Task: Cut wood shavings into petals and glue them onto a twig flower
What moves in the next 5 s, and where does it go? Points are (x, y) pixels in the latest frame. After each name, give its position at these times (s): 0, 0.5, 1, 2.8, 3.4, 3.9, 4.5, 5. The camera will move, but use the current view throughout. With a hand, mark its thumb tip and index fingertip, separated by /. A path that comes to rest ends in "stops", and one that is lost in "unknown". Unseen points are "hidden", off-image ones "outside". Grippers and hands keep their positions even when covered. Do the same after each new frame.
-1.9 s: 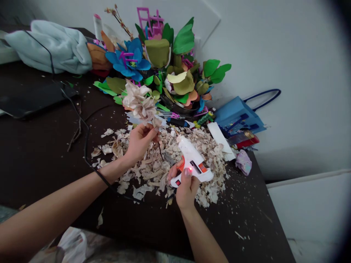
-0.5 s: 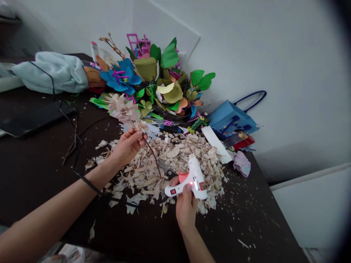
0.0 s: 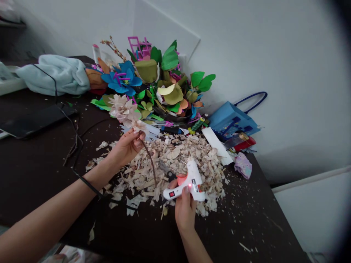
white hot glue gun: (191, 183) (168, 170) (141, 146) (94, 123) (89, 132) (93, 132) stops
twig flower with wood-shaving petals: (133, 123) (126, 113) (114, 81) (177, 136) (172, 137) (166, 139) (161, 140) (160, 141)
left hand: (142, 134)/(138, 136) (133, 119)/(129, 124) (113, 87)/(109, 93) (180, 138)/(183, 137) (178, 143)/(174, 146) (171, 147)/(166, 150) (166, 147)/(161, 152) (164, 148)/(160, 154)
right hand: (185, 186)/(180, 178) (159, 177)/(158, 171) (131, 150)/(134, 152) (76, 121)/(88, 126) (72, 150)/(95, 139) (185, 168)/(180, 167) (162, 166)/(157, 174) (161, 167)/(153, 176)

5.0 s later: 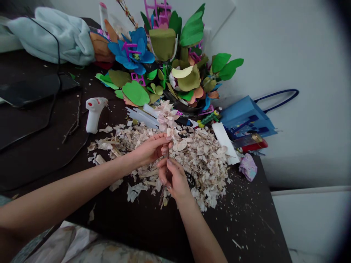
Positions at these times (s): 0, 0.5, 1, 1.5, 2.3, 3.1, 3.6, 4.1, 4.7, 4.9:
twig flower with wood-shaving petals: (169, 131) (169, 131) (172, 132) (173, 132) (173, 129) (172, 129) (174, 135) stops
left hand: (174, 139)/(169, 145) (173, 140)/(170, 144) (174, 141)/(170, 145) (173, 140)/(169, 146) (174, 142)/(170, 144) (174, 143)/(168, 144) (174, 147)/(167, 150) stops
right hand: (168, 160)/(158, 167) (167, 160)/(160, 169) (168, 160)/(160, 169) (166, 161)/(159, 170) (166, 162)/(161, 170) (175, 162)/(165, 167) (189, 157)/(176, 159) (182, 155)/(182, 154) (177, 153)/(178, 155) (177, 152)/(177, 154)

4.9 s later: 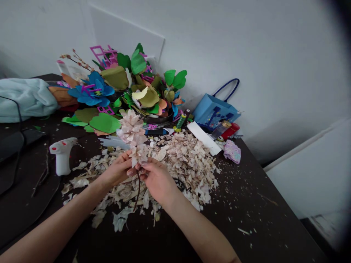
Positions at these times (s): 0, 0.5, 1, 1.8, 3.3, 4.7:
twig flower with wood-shaving petals: (137, 150) (136, 150) (131, 146) (129, 148) (129, 143) (138, 139)
left hand: (136, 161)/(137, 164) (136, 161)/(137, 164) (133, 156)/(130, 163) (132, 158)/(124, 164) (134, 148)/(129, 152) (138, 152)/(145, 149)
right hand: (142, 164)/(144, 166) (142, 162)/(144, 165) (153, 158)/(150, 161) (177, 153)/(178, 162) (130, 174)/(132, 185) (138, 167)/(139, 177)

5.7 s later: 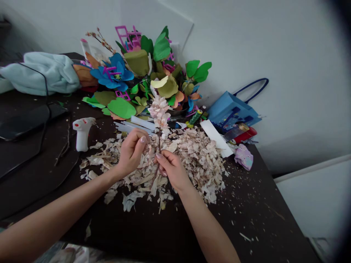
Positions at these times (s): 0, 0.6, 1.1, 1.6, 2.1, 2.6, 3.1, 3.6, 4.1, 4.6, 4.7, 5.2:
twig flower with wood-shaving petals: (161, 127) (158, 128) (155, 128) (157, 129) (153, 128) (153, 127) (157, 127) (159, 126) (159, 128) (142, 122) (136, 122) (136, 125)
left hand: (145, 138)/(146, 147) (153, 138)/(149, 139) (153, 140)/(150, 149) (154, 169)/(149, 176) (130, 141)/(137, 157) (152, 140)/(154, 139) (154, 159)/(157, 164) (146, 136)/(145, 147) (157, 145)/(154, 149) (143, 139)/(137, 143) (136, 140)/(130, 143) (134, 141)/(128, 145)
right hand: (156, 153)/(156, 164) (154, 155)/(154, 165) (154, 155)/(153, 166) (159, 153)/(158, 163) (157, 155)/(157, 164) (153, 156)/(153, 166) (156, 154)/(158, 165) (154, 157)/(160, 167) (152, 158)/(156, 166) (158, 153)/(156, 159) (159, 152)/(157, 158) (163, 152)/(159, 158)

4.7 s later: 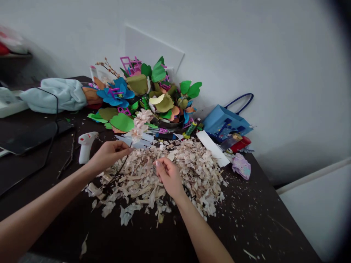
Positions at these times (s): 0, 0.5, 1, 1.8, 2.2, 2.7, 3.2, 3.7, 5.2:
twig flower with wood-shaving petals: (136, 135) (136, 138) (139, 140) (143, 143) stops
left hand: (135, 152)/(130, 155) (133, 153)/(127, 156) (136, 153)/(130, 155) (143, 150)/(142, 157) (173, 170)/(170, 173) (168, 166)/(162, 175) (172, 179)/(174, 179) (171, 177)/(173, 178) (175, 180)/(173, 185)
right hand: (157, 162)/(155, 168) (160, 162)/(157, 168) (162, 162)/(159, 167) (178, 152)/(165, 162) (182, 165)/(173, 174) (184, 173)/(178, 180) (178, 178)/(176, 180) (176, 179)/(174, 180) (178, 180)/(176, 183)

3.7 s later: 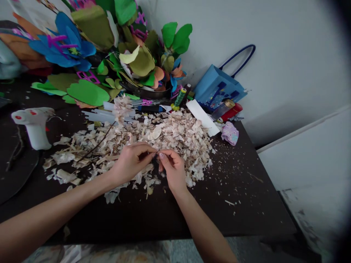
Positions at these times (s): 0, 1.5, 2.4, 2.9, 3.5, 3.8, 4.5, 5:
left hand: (154, 153)/(158, 154) (159, 156)/(157, 161) (158, 159)/(159, 162) (158, 159)/(158, 161) (159, 160)/(155, 161) (158, 159)/(156, 160) (156, 148)/(157, 154) (156, 149)/(158, 152)
right hand: (160, 154)/(159, 155) (162, 156)/(160, 158) (162, 156)/(161, 160) (162, 155)/(161, 159) (167, 154)/(165, 162) (162, 157)/(162, 159) (160, 158)/(160, 158) (172, 153)/(169, 162)

